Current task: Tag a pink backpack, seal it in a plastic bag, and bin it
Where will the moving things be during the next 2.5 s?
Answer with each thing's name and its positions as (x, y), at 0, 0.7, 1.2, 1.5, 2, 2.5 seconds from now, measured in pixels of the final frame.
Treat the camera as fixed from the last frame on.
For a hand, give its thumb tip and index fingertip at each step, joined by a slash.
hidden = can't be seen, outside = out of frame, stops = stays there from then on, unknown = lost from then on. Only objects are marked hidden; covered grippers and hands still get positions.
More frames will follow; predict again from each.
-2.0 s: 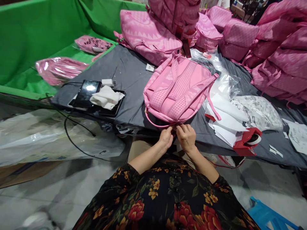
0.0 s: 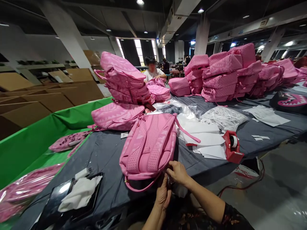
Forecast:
small translucent white sleeve: (180, 190) (177, 188) (177, 186) (177, 185) (176, 189) (174, 186)
right hand: (167, 169)/(167, 172) (239, 149)/(239, 153) (238, 154)/(241, 161) (187, 158)/(191, 162) (169, 171)/(170, 171) unknown

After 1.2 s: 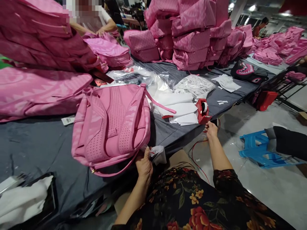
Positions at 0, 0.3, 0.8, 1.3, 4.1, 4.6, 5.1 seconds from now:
pink backpack: (113, 125) (113, 125) (113, 125) (113, 125) (138, 144) (136, 143) (130, 145)
small translucent white sleeve: (158, 154) (152, 157) (150, 162) (149, 158) hidden hidden hidden
right hand: (207, 118)/(209, 122) (165, 130)/(169, 132) (147, 144)/(148, 144) unknown

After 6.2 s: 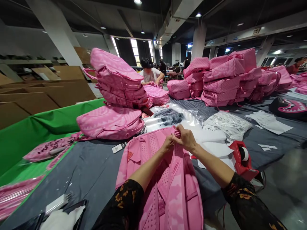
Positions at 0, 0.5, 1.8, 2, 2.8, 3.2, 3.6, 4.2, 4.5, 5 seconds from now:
pink backpack: (161, 182) (160, 187) (158, 187) (156, 188) (158, 208) (161, 200) (160, 195) (160, 188) (160, 190) (156, 182)
left hand: (181, 139)/(179, 139) (179, 137)/(176, 133) (140, 139)/(136, 140) (138, 139)/(139, 138) (145, 163)/(143, 155) (148, 155)/(144, 148) (163, 159)/(160, 149) (159, 155)/(156, 146) (156, 154)/(154, 147) (153, 148)/(152, 143)
right hand: (171, 136)/(173, 132) (185, 139)/(186, 139) (157, 140)/(158, 134) (158, 142)/(158, 136) (162, 156)/(159, 151) (158, 147)/(157, 144) (158, 144)/(157, 142) (163, 141)/(162, 135) (134, 145)/(133, 142) (143, 177)/(141, 174)

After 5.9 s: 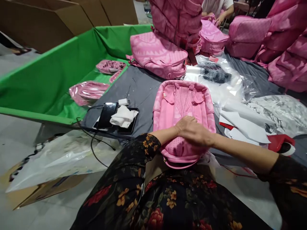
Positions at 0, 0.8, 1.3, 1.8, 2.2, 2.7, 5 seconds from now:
pink backpack: (183, 120) (181, 123) (178, 132) (181, 131) (181, 129) (180, 136) (180, 136)
large clear plastic bag: hidden hidden hidden (211, 80) (212, 82) (202, 78) (179, 80)
right hand: (184, 136)/(178, 136) (184, 134)/(183, 134) (185, 118)/(183, 111) (206, 88)/(206, 88) (208, 85)/(207, 88) (193, 94)/(197, 100) (209, 90)/(211, 94)

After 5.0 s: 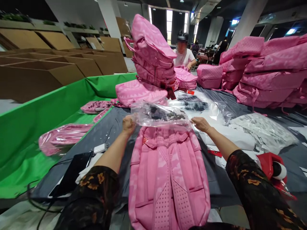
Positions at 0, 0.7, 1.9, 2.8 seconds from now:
pink backpack: (168, 176) (168, 176) (167, 182) (163, 167)
large clear plastic bag: (161, 115) (164, 123) (169, 181) (161, 161)
right hand: (191, 120)/(193, 122) (194, 135)/(190, 133) (209, 216)/(212, 224) (209, 201)/(208, 200)

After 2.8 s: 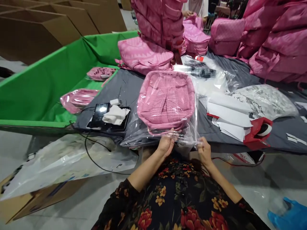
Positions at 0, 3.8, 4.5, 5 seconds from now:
large clear plastic bag: (166, 110) hidden (178, 108) (178, 110)

